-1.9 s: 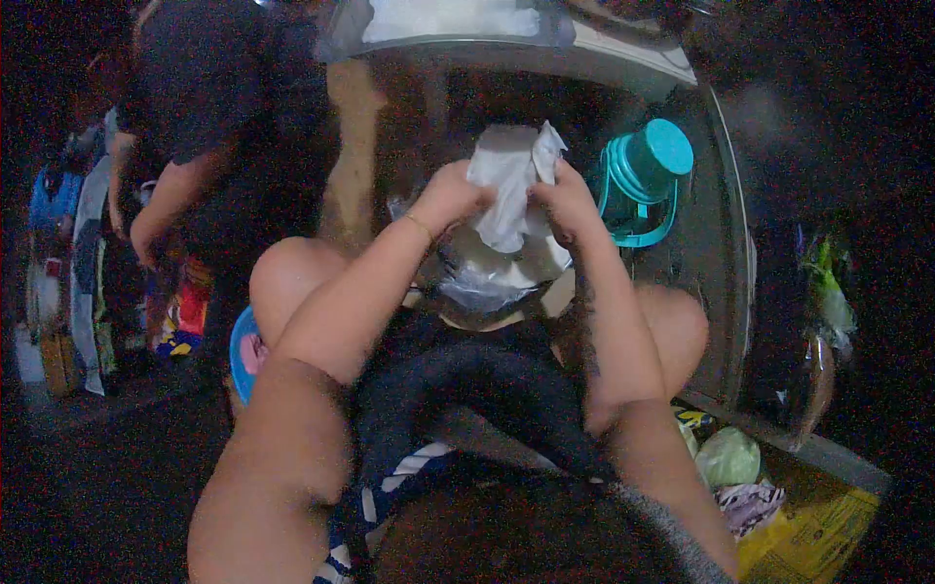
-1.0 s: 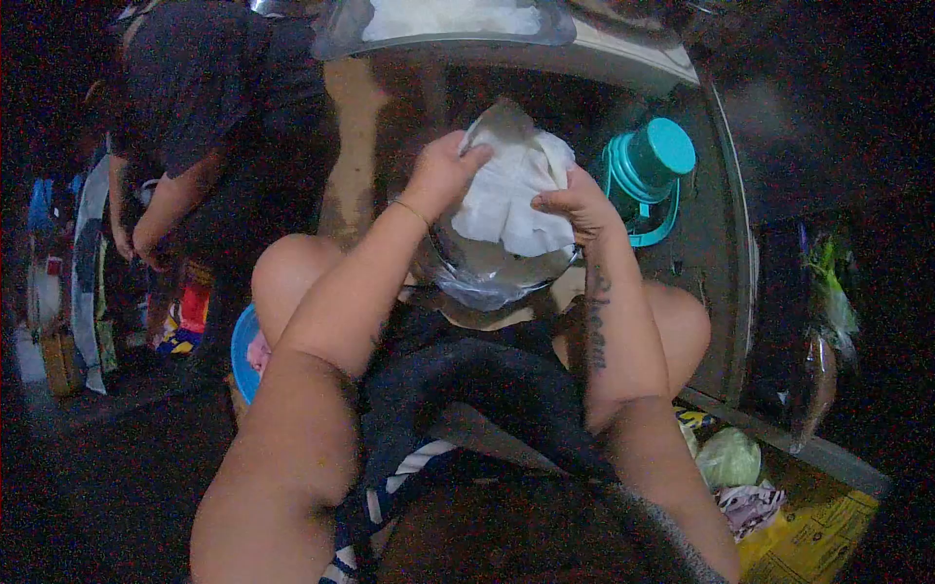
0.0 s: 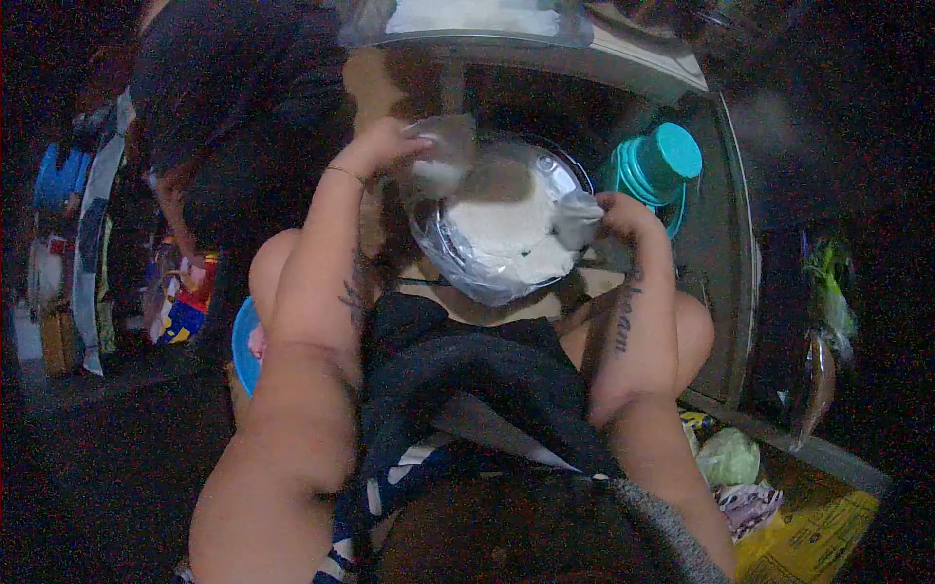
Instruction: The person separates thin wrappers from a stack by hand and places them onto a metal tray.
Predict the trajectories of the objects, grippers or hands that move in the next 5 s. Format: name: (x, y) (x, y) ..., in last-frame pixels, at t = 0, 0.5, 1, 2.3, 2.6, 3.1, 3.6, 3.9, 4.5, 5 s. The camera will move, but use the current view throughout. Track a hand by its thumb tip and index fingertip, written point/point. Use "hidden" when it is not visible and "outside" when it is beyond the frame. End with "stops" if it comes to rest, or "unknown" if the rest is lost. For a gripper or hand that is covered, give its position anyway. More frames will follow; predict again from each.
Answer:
thin white wrappers: (576, 218) (533, 180) (521, 173) (520, 185) (521, 176) (514, 182) (507, 171) (503, 169) (506, 174) (537, 158)
left hand: (431, 148)/(417, 147) (492, 166)/(477, 136) (496, 149)/(478, 160) (514, 164)/(508, 162) (515, 163)/(514, 152) (504, 146)/(489, 148) (485, 133)/(471, 137) (484, 127)/(462, 136) (468, 127)/(447, 130) (527, 176)/(517, 168)
right hand: (591, 231)/(585, 213) (562, 191)/(559, 199) (593, 147)/(558, 142) (533, 182)/(540, 150) (535, 182)/(536, 150) (542, 175)/(526, 167) (540, 180)/(528, 167) (544, 177)/(538, 158) (551, 166)/(537, 157) (536, 168)/(531, 158)

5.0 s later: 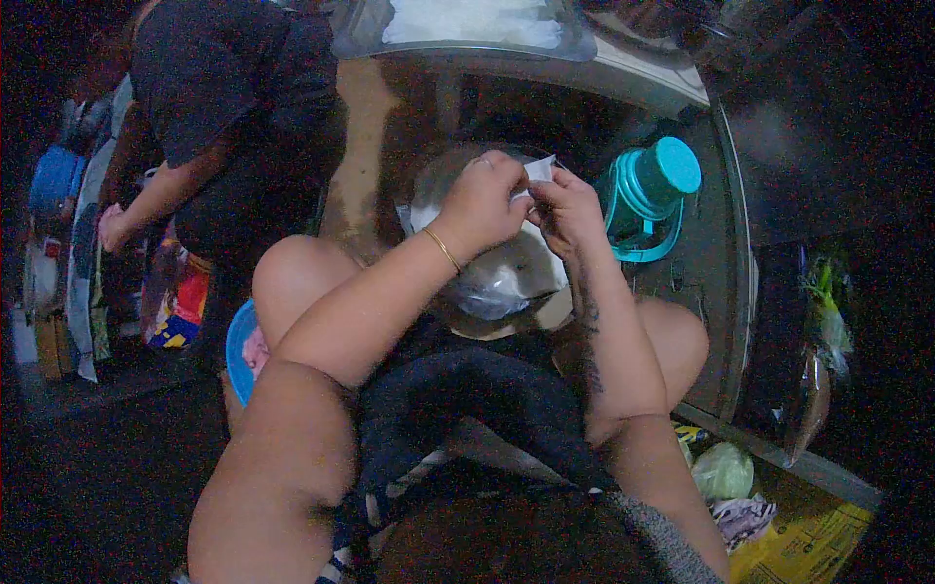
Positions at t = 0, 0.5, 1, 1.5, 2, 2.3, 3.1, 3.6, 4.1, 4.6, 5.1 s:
thin white wrappers: (536, 175) (529, 198) (484, 187) (497, 185) (506, 187) (517, 181) (508, 186) (520, 202) (508, 204) (529, 185) (530, 179)
left hand: (525, 194)/(516, 185) (526, 193)/(528, 143) (477, 149)/(452, 151) (500, 151)/(495, 152) (477, 145)/(459, 137) (505, 183)/(497, 172) (503, 167)/(494, 169) (514, 167)/(515, 138) (506, 161)/(502, 151) (528, 196)/(516, 181) (526, 191)/(517, 170)
right hand: (535, 185)/(529, 174) (541, 181)/(534, 180) (523, 210)/(513, 201) (532, 202)/(524, 176) (532, 197)/(516, 179) (530, 194)/(517, 177) (510, 199)/(511, 179) (540, 179)/(531, 167) (537, 193)/(527, 167) (536, 184)/(537, 162) (538, 182)/(549, 155)

